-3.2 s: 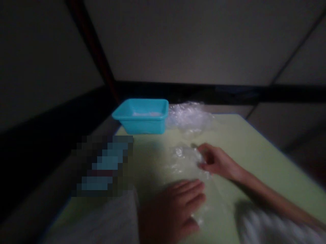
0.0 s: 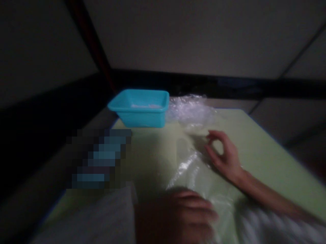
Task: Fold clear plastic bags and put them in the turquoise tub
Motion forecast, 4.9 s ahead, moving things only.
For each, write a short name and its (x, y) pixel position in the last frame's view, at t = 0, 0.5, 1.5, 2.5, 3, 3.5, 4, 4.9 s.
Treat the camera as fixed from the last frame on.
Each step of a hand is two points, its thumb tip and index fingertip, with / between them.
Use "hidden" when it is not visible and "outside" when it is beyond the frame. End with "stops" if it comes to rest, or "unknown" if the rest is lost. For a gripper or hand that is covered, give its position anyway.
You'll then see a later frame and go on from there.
clear plastic bag: (198, 183) (198, 185) (200, 188) (198, 184) (198, 179) (197, 180) (196, 183) (197, 174)
left hand: outside/(211, 239) outside/(213, 238) outside/(211, 238) outside/(219, 232) (202, 234)/(214, 222) outside/(217, 206) (184, 178)/(188, 160) (190, 202)/(199, 176)
right hand: (207, 147)/(207, 133) (208, 147)/(210, 135) (202, 162)/(198, 145) (206, 153)/(200, 149) (201, 152)/(195, 135) (194, 174)/(181, 155) (200, 160)/(192, 142) (201, 154)/(194, 141)

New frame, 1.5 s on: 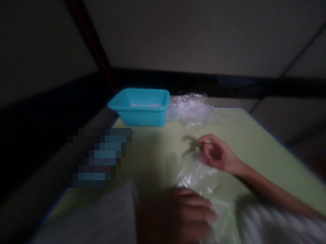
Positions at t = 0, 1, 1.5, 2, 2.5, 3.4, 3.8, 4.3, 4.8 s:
clear plastic bag: (200, 186) (198, 183) (198, 178) (197, 179) (197, 182) (197, 173) (197, 176) stops
left hand: outside/(211, 237) outside/(219, 231) (202, 232)/(213, 221) outside/(217, 204) (184, 177)/(188, 159) (190, 201)/(199, 175) (172, 159)/(174, 149) (169, 155)/(175, 154) (169, 157)/(175, 147)
right hand: (202, 160)/(199, 144) (206, 152)/(200, 148) (201, 151)/(195, 134) (194, 172)/(181, 154) (200, 159)/(192, 141) (201, 153)/(195, 140) (198, 158)/(190, 147) stops

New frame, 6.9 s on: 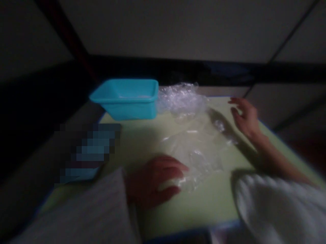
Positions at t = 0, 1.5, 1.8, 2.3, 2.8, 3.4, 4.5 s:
clear plastic bag: (196, 152) (192, 150) (191, 151) (190, 151) (191, 150) (190, 148) (188, 147)
left hand: (180, 189)/(185, 182) (177, 169)/(183, 154) (174, 166)/(181, 152) (175, 169)/(180, 153) (170, 168)/(179, 156) (190, 202)/(196, 169) (191, 219)/(198, 172)
right hand: (229, 110)/(225, 103) (207, 154)/(206, 153) (207, 156)/(205, 153) (204, 157)/(201, 152) (211, 147)/(206, 144) (212, 165)/(204, 172) (197, 156)/(183, 141)

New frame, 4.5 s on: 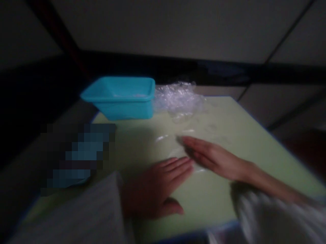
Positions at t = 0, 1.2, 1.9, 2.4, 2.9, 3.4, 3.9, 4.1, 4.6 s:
clear plastic bag: (186, 148) (191, 145) (196, 143) (195, 144) (195, 145) (196, 145) (196, 144) (197, 144) (195, 146)
left hand: (189, 221)/(196, 173) (187, 220)/(197, 175) (190, 177)/(191, 146) (187, 178)/(187, 147) (186, 179)/(186, 147) (186, 179)/(185, 147) (185, 179)/(186, 147) (185, 181)/(185, 148) (185, 186)/(184, 150)
right hand: (195, 157)/(181, 142) (214, 159)/(211, 137) (211, 160)/(213, 137) (216, 159)/(220, 135) (224, 152)/(222, 134) (224, 153)/(222, 134) (226, 151)/(226, 135) (231, 146)/(232, 131) (199, 131)/(192, 119)

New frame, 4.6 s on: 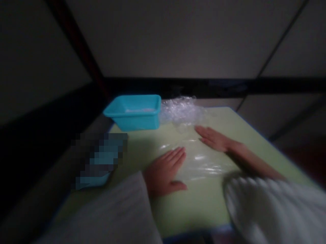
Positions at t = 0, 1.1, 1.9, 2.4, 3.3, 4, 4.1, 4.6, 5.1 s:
clear plastic bag: (197, 153) (194, 153) (192, 153) (191, 154) (191, 154) (191, 155) (191, 155) (188, 156) (186, 156)
left hand: (188, 190)/(187, 156) (182, 168)/(181, 147) (161, 162)/(163, 145) (163, 163)/(168, 149) (166, 164)/(171, 152) (164, 161)/(169, 151) (163, 158)/(166, 148) (159, 147)/(161, 149) (162, 142)/(162, 144)

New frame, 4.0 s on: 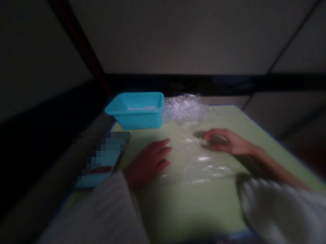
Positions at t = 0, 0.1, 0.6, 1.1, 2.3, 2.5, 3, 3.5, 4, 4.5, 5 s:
clear plastic bag: (195, 156) (195, 156) (192, 157) (190, 158) (185, 139) (186, 146) (193, 158) (186, 155) (183, 156) (191, 167) (189, 172)
left hand: (167, 162)/(172, 151) (166, 159)/(169, 148) (162, 147)/(164, 149) (165, 143)/(165, 144) (165, 156)/(166, 161) (164, 164)/(164, 170) (182, 179)/(188, 168) (185, 188)/(194, 179) (187, 197)/(193, 180) (194, 211)/(202, 188) (166, 156)/(164, 154)
right hand: (212, 147)/(205, 141) (210, 152)/(204, 142) (210, 144)/(208, 146) (204, 143)/(204, 142) (211, 152)/(211, 155) (218, 163)/(218, 168) (222, 175)/(222, 177) (207, 147)/(207, 148) (202, 169)/(191, 146) (207, 155)/(198, 137) (201, 156)/(194, 146)

